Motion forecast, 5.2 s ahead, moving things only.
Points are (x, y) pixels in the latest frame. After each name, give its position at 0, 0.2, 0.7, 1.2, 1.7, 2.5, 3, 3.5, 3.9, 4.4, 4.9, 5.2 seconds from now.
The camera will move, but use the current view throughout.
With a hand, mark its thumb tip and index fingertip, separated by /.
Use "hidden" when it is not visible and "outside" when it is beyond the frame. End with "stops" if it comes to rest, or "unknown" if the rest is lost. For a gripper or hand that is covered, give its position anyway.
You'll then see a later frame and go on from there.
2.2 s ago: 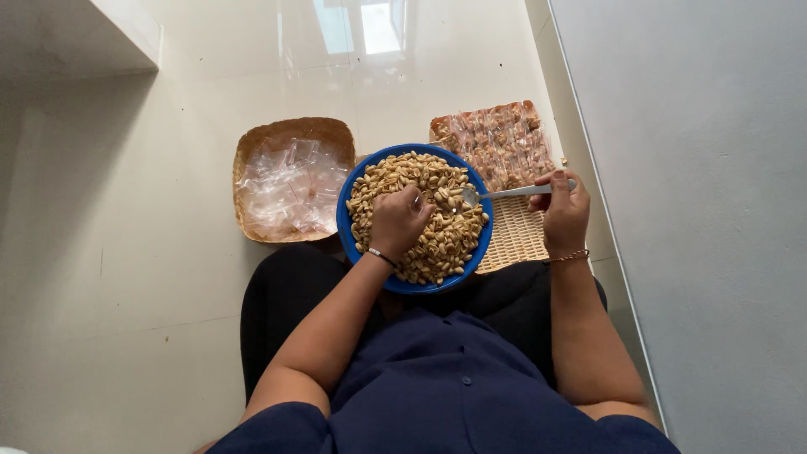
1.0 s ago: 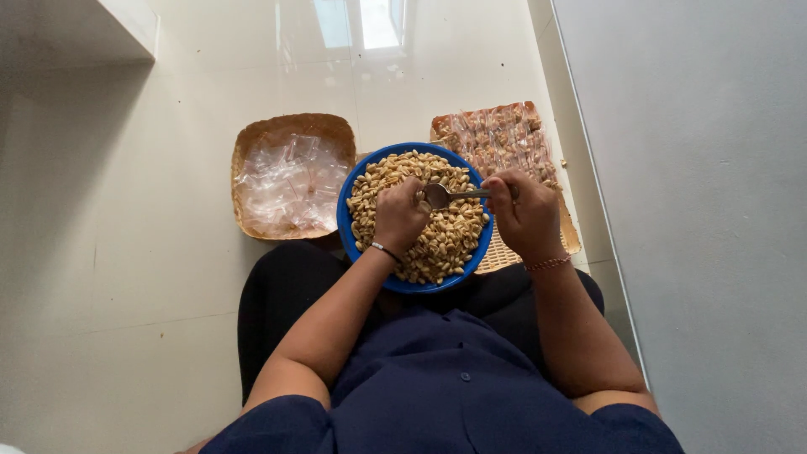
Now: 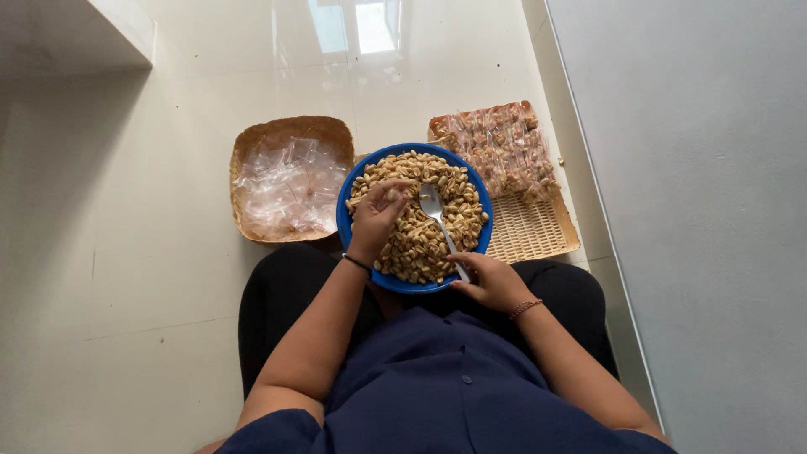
small clear plastic peanut bag: (393, 198) (393, 197) (428, 221) (439, 225) (442, 225) (470, 206) (530, 197) (527, 190) (535, 192) stops
left hand: (403, 194)/(402, 180) (409, 200)/(401, 179) (438, 228)/(441, 206) (449, 233)/(451, 214) (442, 233)/(439, 220) (430, 212)/(423, 190) (318, 179)/(315, 176) (314, 177)/(312, 176) (308, 181)/(307, 181) stops
right hand: (454, 281)/(448, 254) (457, 276)/(455, 247) (436, 221)/(435, 217) (452, 224)/(449, 224) (454, 226)/(459, 225) (486, 203)/(489, 206) (534, 197)/(534, 198) (531, 192)/(534, 182) (477, 188)/(477, 182) (463, 198)/(467, 194) (446, 185)/(445, 185) (429, 206)/(426, 200)

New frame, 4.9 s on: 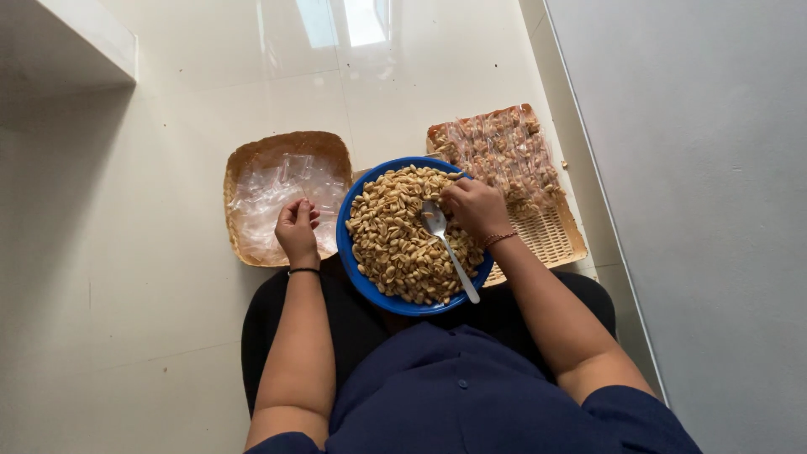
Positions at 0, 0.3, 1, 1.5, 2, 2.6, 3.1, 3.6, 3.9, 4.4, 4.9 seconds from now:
small clear plastic peanut bag: hidden hidden hidden hidden hidden (307, 197) (415, 214) (440, 233) (439, 232) (433, 236) (435, 238)
left hand: (305, 201)/(304, 200) (308, 202)/(307, 202) (324, 213)/(317, 210) (326, 211)/(299, 216) (331, 228)/(330, 233) (310, 199)/(305, 195) (405, 212)/(400, 209) (440, 235)/(438, 230) (439, 236)/(435, 227) (435, 238)/(430, 238) (434, 237)/(430, 237)
right hand: (446, 198)/(445, 198) (431, 232)/(428, 226) (611, 392)/(532, 369) (514, 221)/(508, 216) (496, 239)/(490, 235) (506, 223)/(502, 221) (436, 208)/(430, 196) (445, 231)/(443, 227) stops

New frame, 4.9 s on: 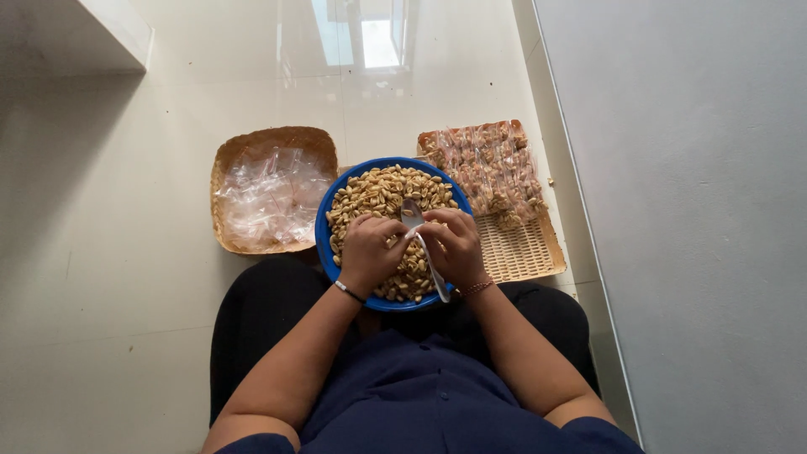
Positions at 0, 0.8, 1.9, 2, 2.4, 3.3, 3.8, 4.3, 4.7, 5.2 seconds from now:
metal spoon: (425, 251) (425, 251) (425, 251) (425, 251) (425, 251) (425, 251) (425, 248) (425, 244) (471, 238) (475, 223)
small clear plastic peanut bag: (411, 235) (409, 238) (411, 236) (410, 231) (412, 244) (399, 240) (377, 224) stops
left hand: (411, 235)/(407, 235) (403, 233)/(404, 233) (414, 237)/(411, 240) (410, 245)/(416, 228) (412, 248)/(421, 228) (412, 236)/(403, 233) (398, 221)/(384, 216) stops
right hand: (420, 229)/(417, 230) (417, 237)/(414, 241) (416, 238)/(415, 238) (418, 235)/(416, 233) (415, 243)/(412, 242) (432, 246)/(422, 238) (457, 296)/(437, 270) (441, 289)/(431, 277) (503, 239)/(493, 244) (505, 210)/(489, 221)

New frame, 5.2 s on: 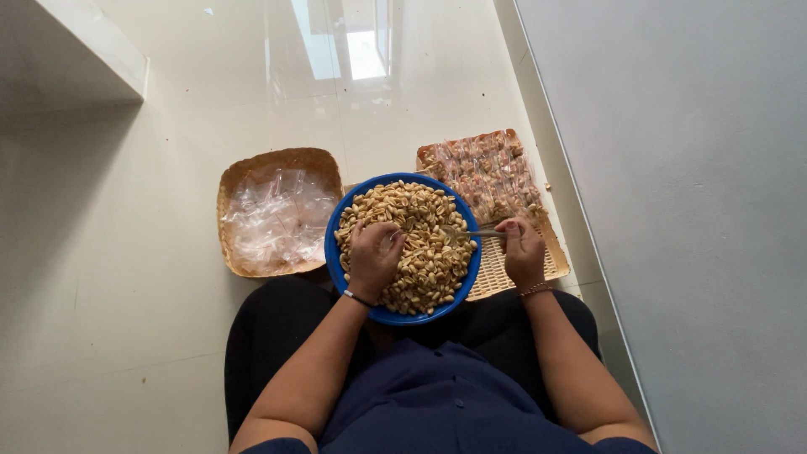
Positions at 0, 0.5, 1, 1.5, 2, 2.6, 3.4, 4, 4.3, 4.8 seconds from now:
metal spoon: (483, 233) (472, 235) (503, 208) (486, 202) (469, 216) (463, 218) (496, 217) (481, 229) (498, 207) (476, 209)
small clear plastic peanut bag: (390, 240) (392, 236) (405, 217) (417, 218) (425, 228) (421, 226) (395, 224) (402, 222) (405, 215) (421, 221)
left hand: (406, 237)/(399, 234) (408, 234)/(398, 236) (417, 218)/(408, 215) (418, 219)/(418, 215) (427, 228)/(423, 221) (426, 229)/(418, 222) (420, 222)/(408, 223) (424, 218)/(408, 223) (420, 216)/(408, 218) (426, 224)/(420, 220)
right hand: (511, 220)/(496, 231) (515, 218)/(499, 228) (560, 186)/(536, 200) (519, 172)/(506, 195) (475, 194)/(476, 205) (475, 203)/(477, 211) (533, 195)/(519, 210) (519, 209)/(507, 219) (551, 180)/(532, 194) (493, 182)/(489, 199)

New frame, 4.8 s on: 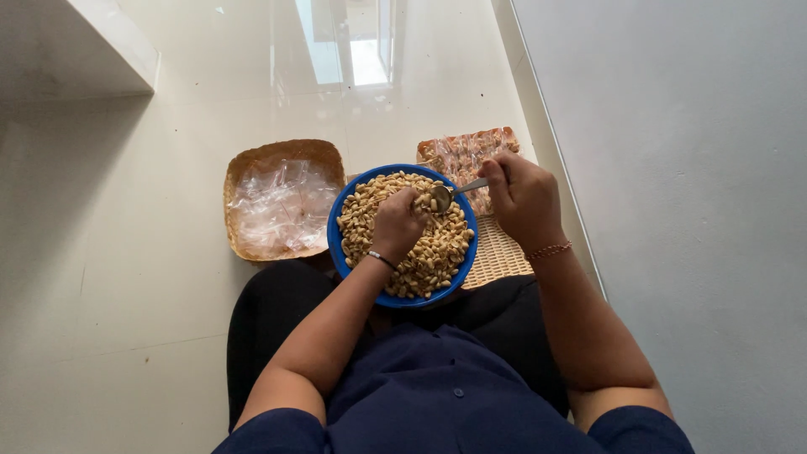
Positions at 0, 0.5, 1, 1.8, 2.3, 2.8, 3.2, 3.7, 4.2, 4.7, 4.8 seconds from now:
metal spoon: (472, 185) (466, 193) (482, 191) (432, 242) stops
small clear plastic peanut bag: (420, 207) (418, 207) (410, 205) (422, 213) (418, 223) (417, 232) (420, 237) (420, 237) (419, 231) (429, 233) (434, 231)
left hand: (424, 210)/(419, 205) (427, 213)/(419, 204) (429, 207)/(419, 200) (437, 218)/(445, 208) (418, 228)/(415, 219) (413, 229)/(411, 225) (417, 232)/(416, 227) (418, 227)/(418, 223) (424, 241)/(419, 228) (428, 249)/(425, 229) (429, 250)/(428, 233)
right hand: (488, 161)/(484, 178) (485, 175)/(485, 186) (511, 183)/(502, 195) (448, 247)/(445, 230) (422, 230)/(422, 219) (420, 230)/(420, 226) (423, 232)/(423, 228) (422, 231)/(421, 230) (427, 229)/(426, 223) (428, 235)/(431, 226) (432, 233)/(435, 224)

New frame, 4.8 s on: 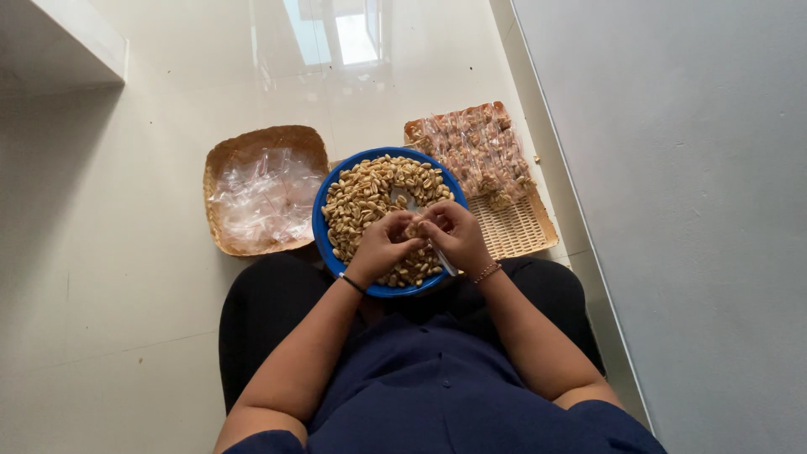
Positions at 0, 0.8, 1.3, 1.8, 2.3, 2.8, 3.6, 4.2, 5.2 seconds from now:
small clear plastic peanut bag: (414, 228) (413, 223) (504, 179) (499, 197) stops
left hand: (420, 240)/(417, 222) (422, 228)/(419, 208) (406, 321)/(444, 268) unknown
right hand: (421, 222)/(424, 212) (424, 219)/(423, 208) (512, 186)/(516, 181) (489, 201)/(497, 193) (576, 257)/(567, 253) (568, 282)/(561, 274) (602, 283)/(615, 278) (530, 411)/(504, 392) (498, 181)/(492, 184)

